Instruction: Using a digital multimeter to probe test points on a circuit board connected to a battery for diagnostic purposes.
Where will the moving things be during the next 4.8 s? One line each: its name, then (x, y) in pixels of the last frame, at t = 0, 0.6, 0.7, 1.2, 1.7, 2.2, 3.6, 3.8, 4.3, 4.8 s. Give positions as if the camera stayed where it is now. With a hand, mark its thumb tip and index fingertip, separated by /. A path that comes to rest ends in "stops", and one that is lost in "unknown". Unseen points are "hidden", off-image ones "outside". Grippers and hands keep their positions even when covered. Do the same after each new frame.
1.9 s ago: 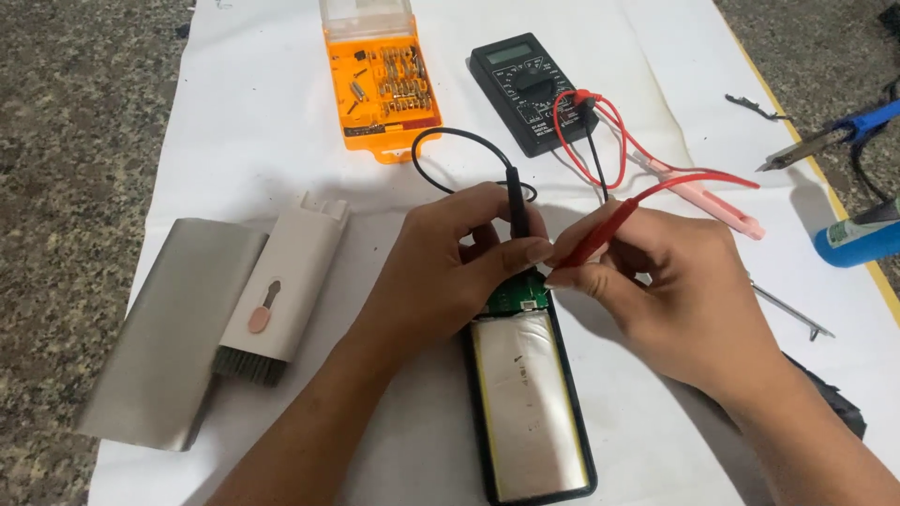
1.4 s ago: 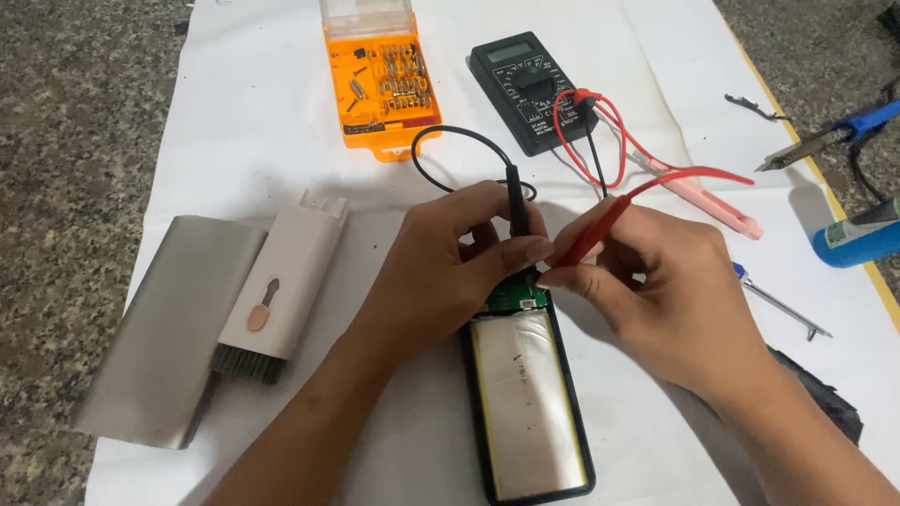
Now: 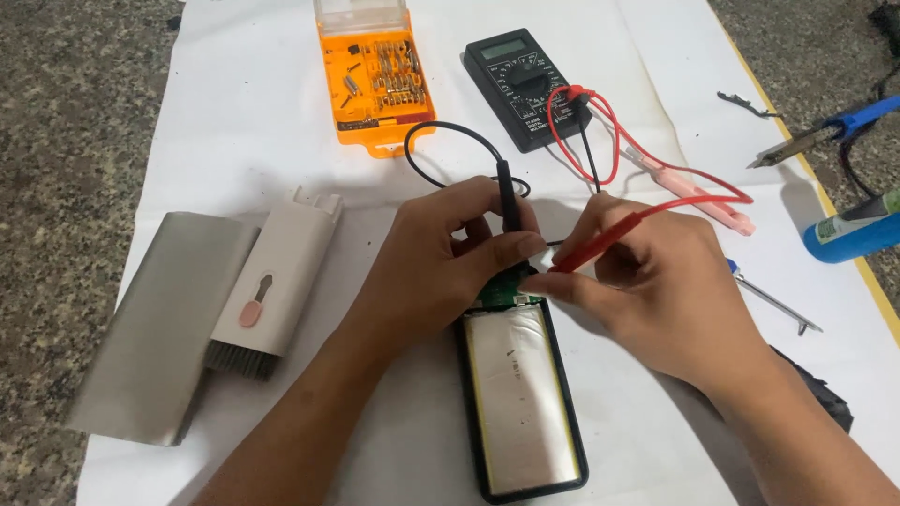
red multimeter probe: (595, 245) (587, 235) (590, 238) (591, 245) (591, 238) (590, 236) (592, 243) (591, 252) (586, 234) (608, 210)
right hand: (527, 285)/(569, 286) (534, 283)/(562, 272) (543, 280)/(559, 276) (525, 291)/(572, 286) (526, 285)/(572, 285) (526, 283)/(571, 284) (530, 291)/(574, 294) (523, 306)/(591, 298) (539, 280)/(554, 271) (609, 203)/(609, 187)

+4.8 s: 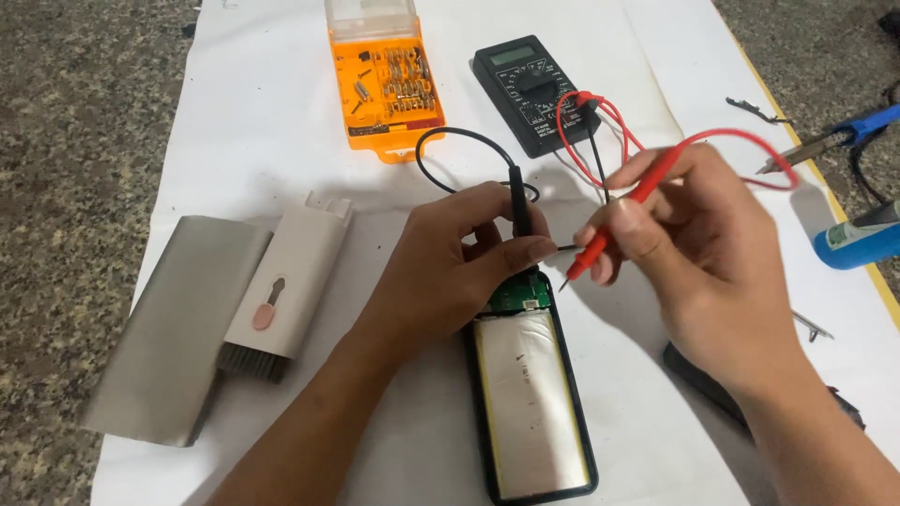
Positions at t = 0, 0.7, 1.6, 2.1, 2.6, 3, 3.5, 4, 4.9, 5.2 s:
red multimeter probe: (619, 215) (590, 238) (592, 238) (603, 257) (605, 262) stops
right hand: (619, 208)/(620, 192) (580, 235)/(594, 251) (584, 238)/(592, 250) (588, 267)/(593, 263) (578, 269)/(591, 269) (579, 268)/(589, 261) (574, 268)/(584, 268) (573, 276)/(606, 272) (564, 284)/(603, 281) (563, 287)/(589, 282)

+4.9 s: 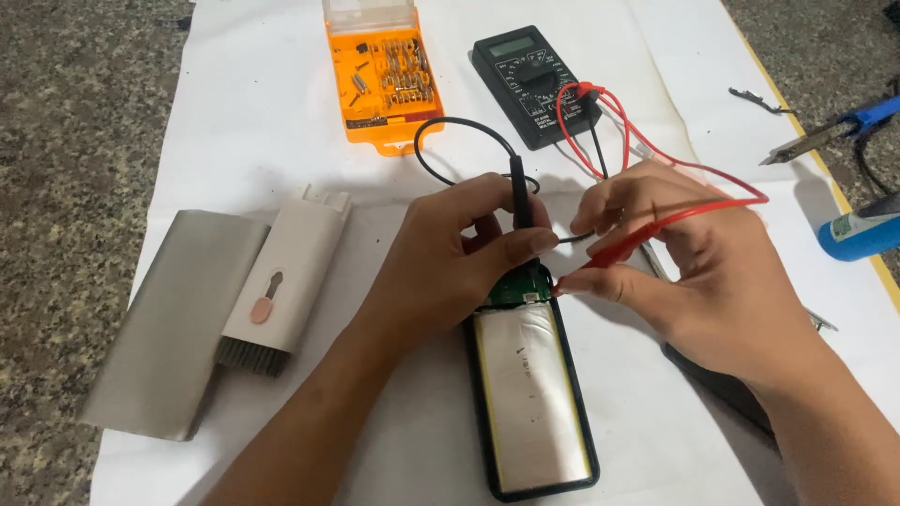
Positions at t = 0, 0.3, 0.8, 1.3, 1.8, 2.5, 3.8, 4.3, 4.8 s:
red multimeter probe: (607, 256) (605, 258) (604, 261) (603, 259) (599, 251) (602, 261) (629, 243) (629, 227) (634, 255)
left hand: (547, 236)/(539, 235) (551, 235)/(539, 235) (551, 238)/(538, 236) (552, 234)/(541, 233) (549, 236)/(541, 234) (551, 239)/(540, 237) (551, 228)/(543, 234) (564, 231)/(554, 235) (562, 232)/(558, 234)
right hand: (565, 277)/(604, 273) (563, 280)/(590, 275) (565, 283)/(599, 277) (562, 283)/(585, 273) (563, 278)/(582, 266) (561, 284)/(589, 286) (639, 220)/(597, 279) (619, 221)/(617, 229) (631, 262)/(632, 252)

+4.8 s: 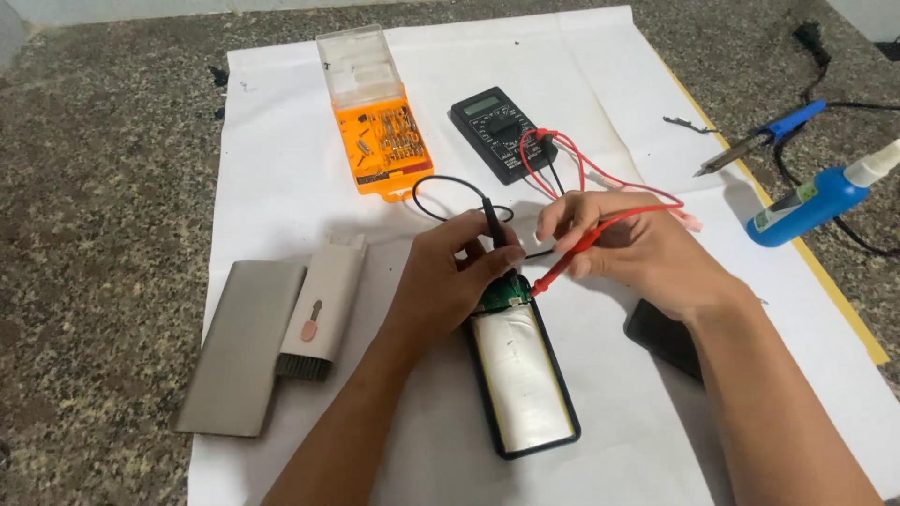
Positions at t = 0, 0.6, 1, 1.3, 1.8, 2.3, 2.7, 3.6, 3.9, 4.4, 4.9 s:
right hand: (564, 265)/(564, 258) (569, 261)/(561, 251) (573, 272)/(571, 252) (566, 267)/(560, 256) (561, 283)/(564, 259) (561, 284)/(575, 255) (563, 281)/(568, 253) (557, 274)/(567, 251) (552, 269)/(556, 251) (550, 281)/(564, 253) (552, 280)/(565, 252)

